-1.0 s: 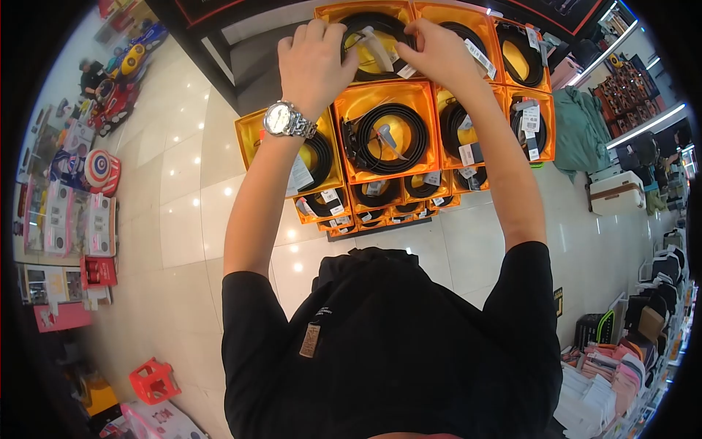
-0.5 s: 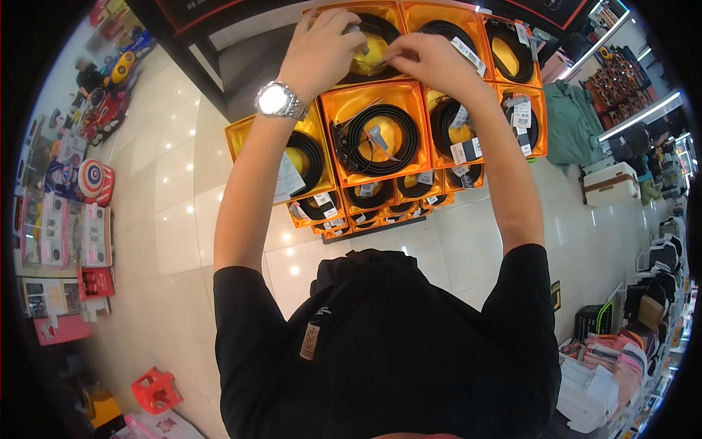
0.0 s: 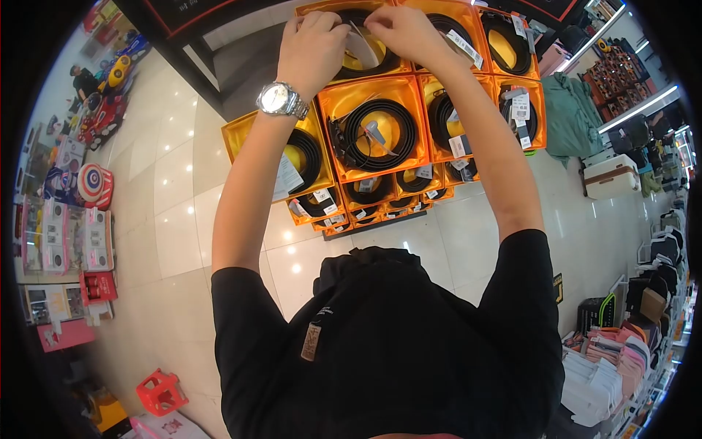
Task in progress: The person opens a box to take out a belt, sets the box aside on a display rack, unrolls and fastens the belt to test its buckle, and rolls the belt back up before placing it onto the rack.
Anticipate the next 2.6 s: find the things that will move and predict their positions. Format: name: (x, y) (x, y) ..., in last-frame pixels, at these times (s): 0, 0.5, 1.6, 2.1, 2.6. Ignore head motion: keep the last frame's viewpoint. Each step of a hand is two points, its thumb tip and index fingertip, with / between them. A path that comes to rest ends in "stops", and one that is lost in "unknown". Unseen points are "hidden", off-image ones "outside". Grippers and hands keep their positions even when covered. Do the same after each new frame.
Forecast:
left hand: (342, 39)/(348, 25) (332, 44)/(337, 26) (451, 133)/(463, 125) (403, 284)/(397, 283) (491, 212)/(486, 214)
right hand: (368, 30)/(373, 20) (356, 35)/(362, 27) (499, 233)/(498, 232) (520, 336)/(516, 337) (477, 318)/(474, 320)

